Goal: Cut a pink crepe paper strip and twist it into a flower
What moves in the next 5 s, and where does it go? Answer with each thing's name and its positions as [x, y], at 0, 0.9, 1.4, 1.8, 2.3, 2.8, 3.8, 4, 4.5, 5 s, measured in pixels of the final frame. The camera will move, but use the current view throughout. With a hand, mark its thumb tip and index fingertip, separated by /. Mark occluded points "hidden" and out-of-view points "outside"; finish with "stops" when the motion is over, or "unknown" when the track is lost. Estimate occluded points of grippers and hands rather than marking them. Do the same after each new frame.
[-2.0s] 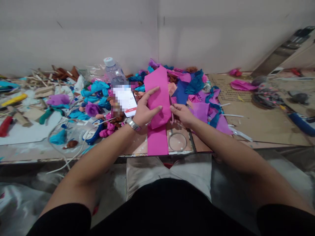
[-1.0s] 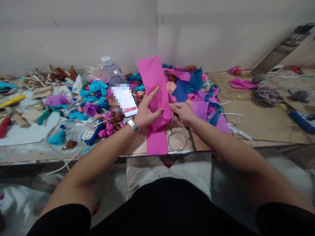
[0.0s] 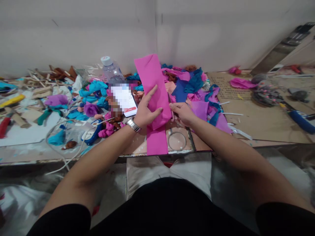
left hand: [165, 111]/[157, 86] [165, 112]/[159, 87] [165, 113]/[159, 88] [165, 113]/[159, 87] [166, 116]/[161, 89] [167, 116]/[161, 89] [161, 106]/[156, 85] [160, 104]/[157, 88] [162, 107]/[157, 87] [162, 107]/[155, 86]

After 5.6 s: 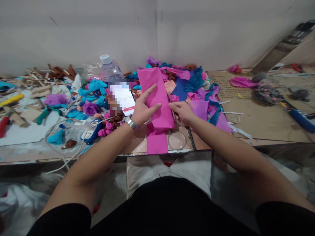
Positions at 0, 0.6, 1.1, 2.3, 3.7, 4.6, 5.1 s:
small scissors: [171, 107] [171, 106] [172, 105] [172, 104] [173, 102] stops
pink crepe paper strip: [158, 100] [158, 100] [160, 101] [162, 103] [163, 105] stops
left hand: [162, 106]/[155, 85] [162, 106]/[156, 85] [164, 108]/[158, 87] [166, 110]/[161, 89] [168, 113]/[164, 90] [168, 113]/[163, 91] [169, 116]/[165, 91]
right hand: [168, 103]/[170, 112] [168, 103]/[170, 112] [169, 101]/[172, 112] [169, 100]/[173, 111] [172, 99]/[175, 111] [170, 97]/[175, 110] [172, 97]/[175, 109]

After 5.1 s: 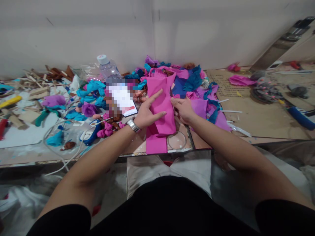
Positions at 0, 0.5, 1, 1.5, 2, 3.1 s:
small scissors: [172, 100] [172, 99] [173, 97] [173, 98] [173, 97] [176, 95]

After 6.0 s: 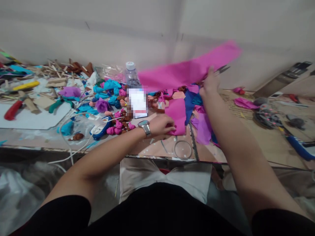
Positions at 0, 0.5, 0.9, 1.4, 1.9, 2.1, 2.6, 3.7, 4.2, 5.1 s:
small scissors: [206, 83] [195, 91] hidden hidden hidden hidden [192, 109] stops
pink crepe paper strip: [177, 118] [181, 120] [173, 112] [181, 113] [191, 122] [194, 126] [171, 152] [134, 120] [143, 130] [148, 130]
pink crepe paper strip with pointed end: [184, 98] [178, 97] stops
left hand: [177, 129]/[173, 129] [179, 125]/[175, 124] [166, 101]/[160, 108] [175, 117]/[171, 113] [179, 124]/[182, 109] [174, 124]/[183, 98] [156, 150]/[155, 145] [101, 102]/[92, 95] [170, 136]/[169, 128] [134, 146]/[132, 145]

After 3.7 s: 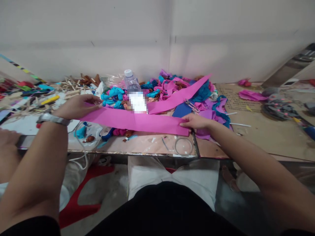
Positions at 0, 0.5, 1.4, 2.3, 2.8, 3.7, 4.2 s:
pink crepe paper strip: [135, 121] [145, 131] [150, 130] [140, 125] [141, 124] [137, 122] [135, 121]
left hand: [106, 108]/[99, 103] [171, 134]/[170, 127] [137, 146]/[136, 144] unknown
right hand: [177, 127]/[184, 128] [175, 125]/[172, 121] [177, 121]/[176, 122] [176, 122]/[176, 124] [175, 125]/[175, 126] [176, 126]/[175, 127] [177, 123]/[178, 126]

